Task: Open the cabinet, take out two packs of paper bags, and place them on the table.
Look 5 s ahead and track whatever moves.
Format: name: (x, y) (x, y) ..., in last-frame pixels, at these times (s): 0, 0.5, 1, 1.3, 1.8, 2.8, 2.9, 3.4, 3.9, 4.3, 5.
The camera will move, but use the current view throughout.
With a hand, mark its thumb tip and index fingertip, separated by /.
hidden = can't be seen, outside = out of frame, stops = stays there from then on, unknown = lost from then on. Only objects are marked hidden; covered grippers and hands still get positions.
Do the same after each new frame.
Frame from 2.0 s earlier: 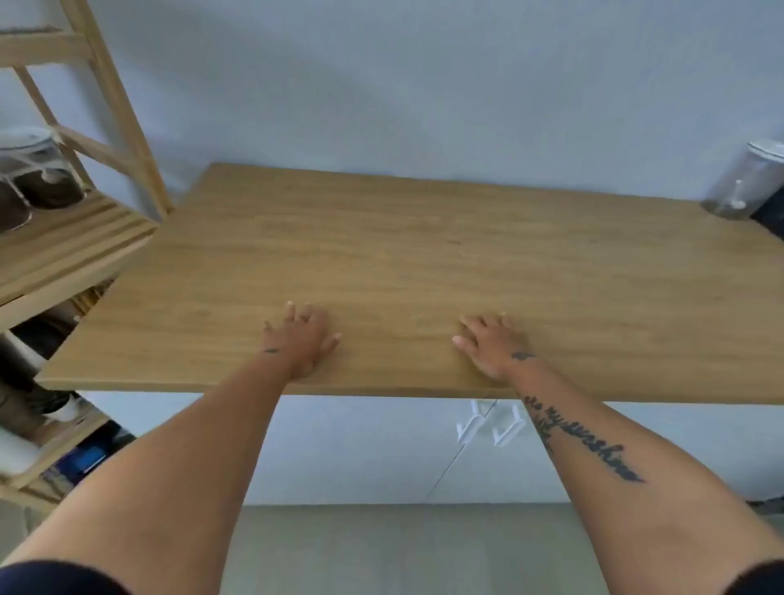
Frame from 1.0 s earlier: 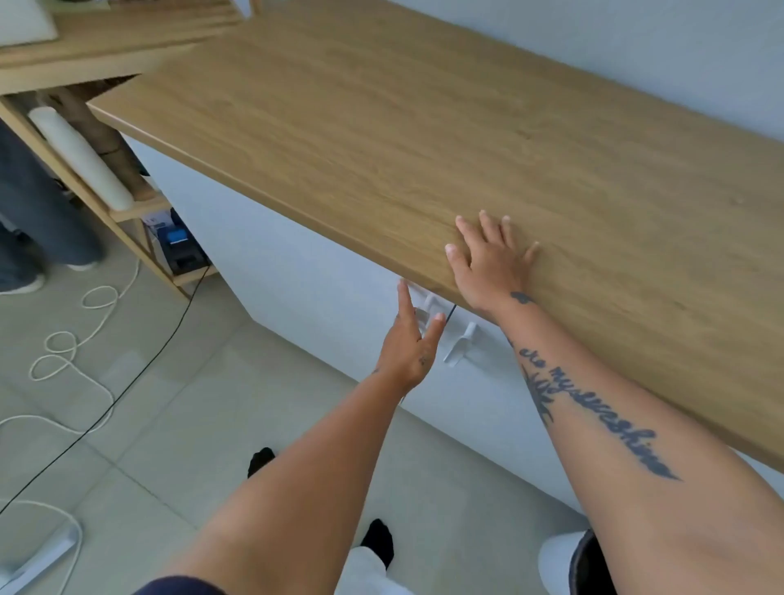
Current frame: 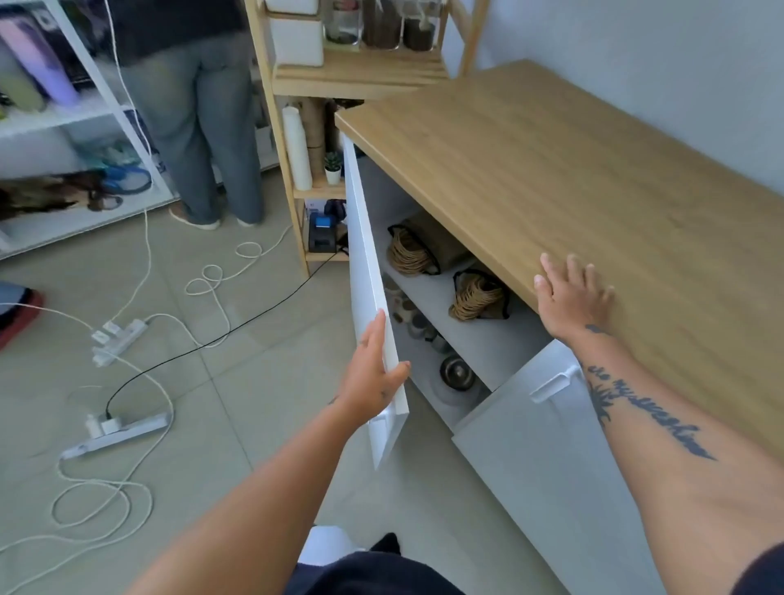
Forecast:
white cabinet door: (368, 301) (306, 311) (291, 307) (265, 215) stops
thick pack of small paper bags: (486, 288) (486, 288) (486, 288) (486, 288) (486, 288) (500, 277) (501, 277) (467, 295) (439, 324) (391, 336) (492, 191)
left hand: (408, 359)/(379, 307) (248, 350)/(244, 303) (250, 324)/(218, 284) (327, 300)/(321, 270) (376, 279)/(380, 263) (492, 264)/(497, 255) (492, 271)/(498, 258) (451, 300)/(459, 277) (417, 331)/(439, 297) (365, 341)/(388, 294) (434, 196)/(479, 127)
right hand: (542, 277)/(547, 257) (543, 276)/(545, 255) (539, 274)/(544, 254) (473, 277)/(474, 273) (452, 303)/(466, 292) (516, 281)/(535, 280) (508, 284)/(530, 282) (466, 310)/(493, 300) (435, 342)/(461, 327) (381, 363)/(415, 340) (488, 219)/(547, 176)

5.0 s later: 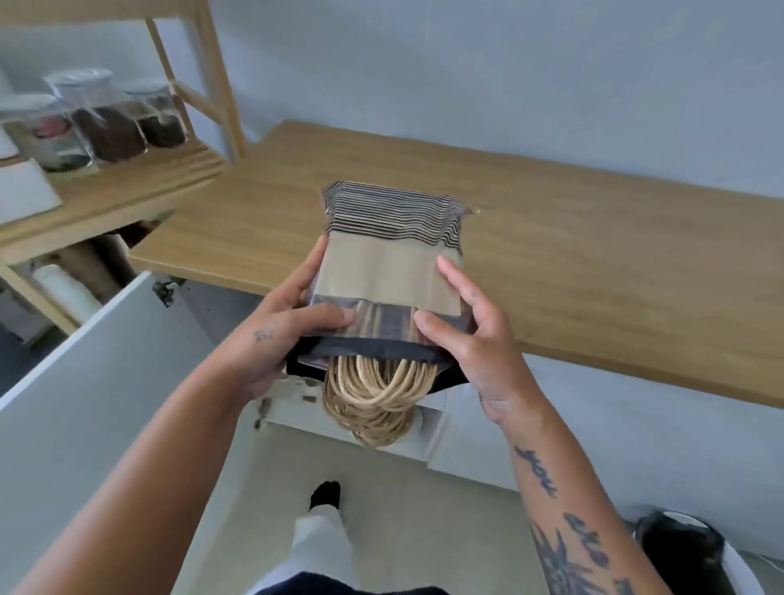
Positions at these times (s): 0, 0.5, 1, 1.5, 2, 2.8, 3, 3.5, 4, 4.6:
thick pack of small paper bags: (387, 280) (405, 167) (439, 167) stops
wide pack of large paper bags: (300, 319) (300, 319) (300, 319) (300, 319) (300, 319) (300, 319) (300, 319) (290, 307) (297, 318) (273, 384)
left hand: (349, 321)/(341, 230) (384, 161)/(379, 122) (423, 153)/(413, 133) (417, 150)/(404, 136) (336, 242)/(322, 224) (209, 357)/(205, 347) (211, 365)/(208, 354) (265, 320)/(262, 308) (273, 327)/(275, 317) (243, 414)/(249, 367)
right hand: (410, 312)/(433, 251) (420, 172)/(437, 137) (446, 156)/(458, 137) (454, 153)/(480, 144) (418, 266)/(429, 255) (308, 362)/(318, 334) (282, 392)/(301, 366) (319, 318)/(331, 309) (308, 334)/(326, 317) (268, 410)/(295, 382)

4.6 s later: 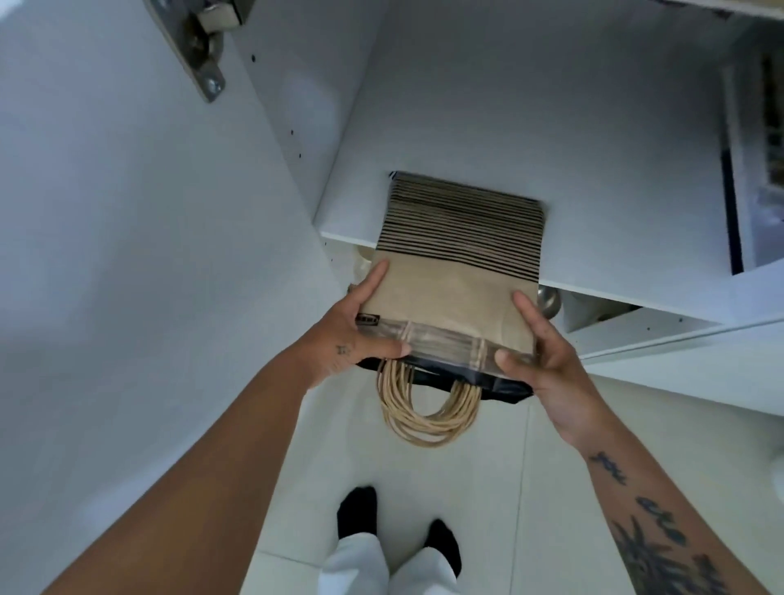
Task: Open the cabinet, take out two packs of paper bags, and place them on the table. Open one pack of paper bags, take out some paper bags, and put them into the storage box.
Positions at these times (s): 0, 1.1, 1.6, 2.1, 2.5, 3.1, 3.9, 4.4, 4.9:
wide pack of large paper bags: (453, 292) outside outside outside outside outside outside outside outside

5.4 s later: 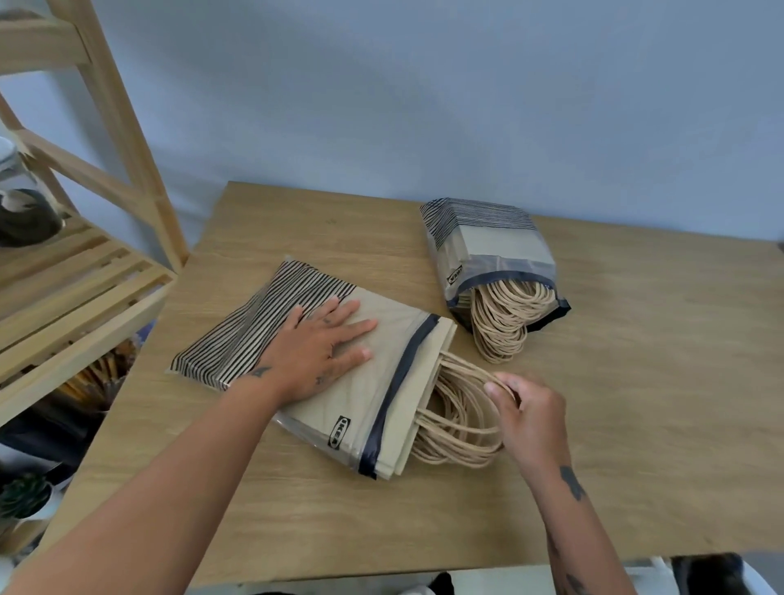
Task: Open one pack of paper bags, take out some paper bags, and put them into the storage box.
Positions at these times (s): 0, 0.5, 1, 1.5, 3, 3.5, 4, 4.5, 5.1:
wide pack of large paper bags: (312, 362) (254, 345) (254, 347) (263, 341) (318, 262) (321, 268) (322, 241) (309, 244) (265, 240)
stack of brown paper bags: (410, 393) (366, 385) (370, 389) (366, 405) (386, 380) (418, 417) (404, 405) (388, 410) (288, 391)
left hand: (368, 350)/(377, 314) (314, 331)/(321, 300) (346, 340)/(350, 303) (348, 348)/(353, 309) (329, 294)/(328, 267) (329, 326)/(341, 302) (323, 278)/(334, 260) (294, 286)/(303, 265) (276, 377)/(279, 352)
right hand: (489, 382)/(492, 370) (465, 386)/(464, 374) (431, 330)/(440, 310) (397, 361)/(406, 326) (438, 387)/(438, 363) (491, 452)/(475, 409) (471, 444)/(460, 407) (447, 441)/(448, 402) (335, 381)/(329, 356)

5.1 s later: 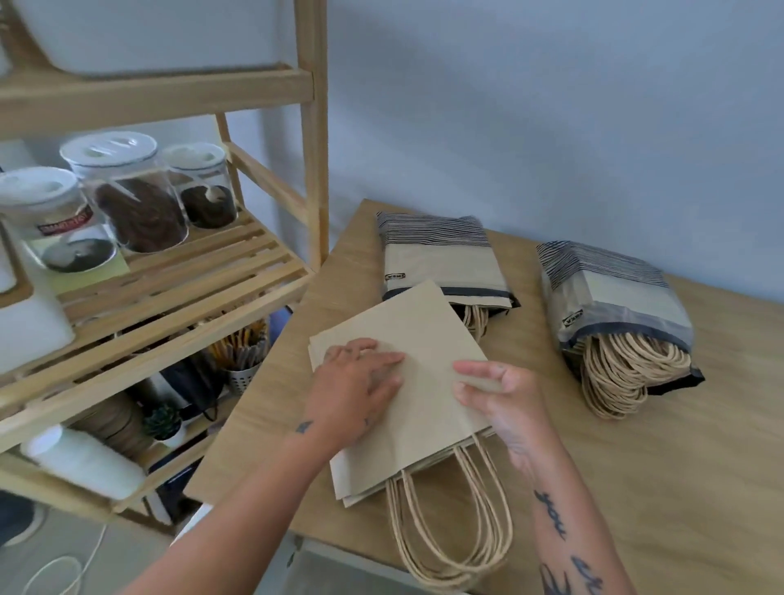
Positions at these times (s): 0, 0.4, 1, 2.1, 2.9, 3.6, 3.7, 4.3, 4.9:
stack of brown paper bags: (402, 390) (404, 348) (362, 349) (380, 341) (370, 346) (365, 348) (365, 349) (355, 354) (372, 351)
left hand: (400, 374)/(401, 353) (415, 361)/(395, 311) (379, 320)/(364, 270) (356, 313)/(341, 262) (356, 310)/(342, 263) (348, 315)/(346, 264) (350, 313)/(342, 264) (340, 318)/(349, 284) (358, 395)/(348, 352)
right hand: (451, 391)/(449, 367) (488, 289)/(435, 284) (387, 350)/(373, 316) (432, 324)/(402, 319) (413, 329)/(364, 303) (395, 324)/(355, 301) (402, 325)/(355, 306) (351, 344)/(362, 317) (395, 336)/(361, 324)

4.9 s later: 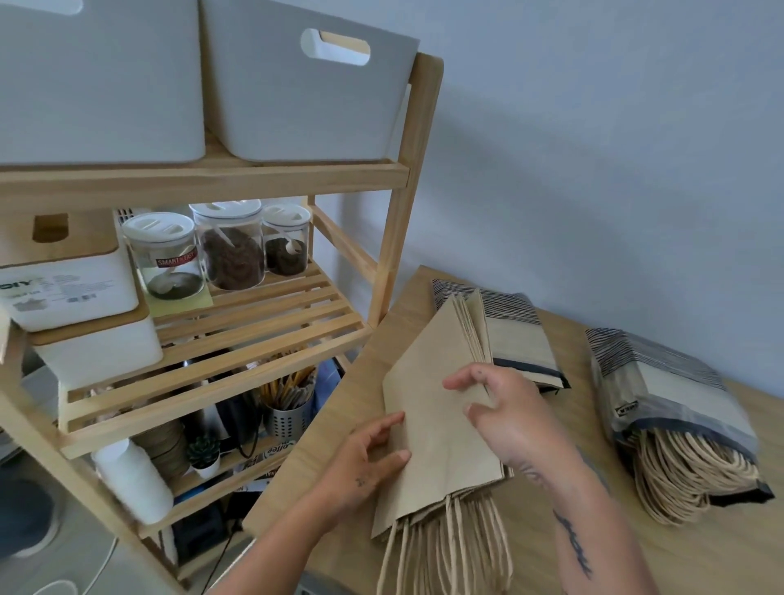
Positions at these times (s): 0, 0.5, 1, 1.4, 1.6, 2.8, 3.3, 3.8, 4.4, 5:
stack of brown paper bags: (439, 411) (423, 372) (370, 230) outside outside (45, 42) (55, 62) (62, 71) (26, 17) hidden
left hand: (416, 452)/(411, 408) (379, 397)/(323, 321) (279, 273)/(144, 118) outside outside (6, 73)/outside outside/(16, 52) (17, 85)/(24, 57) outside (554, 146)/(541, 124)
right hand: (464, 400)/(438, 384) (473, 372)/(462, 338) (475, 258)/(383, 186) outside outside (123, 83)/(84, 21) (130, 92)/(92, 49) (146, 108)/(135, 83) outside (641, 194)/(645, 182)

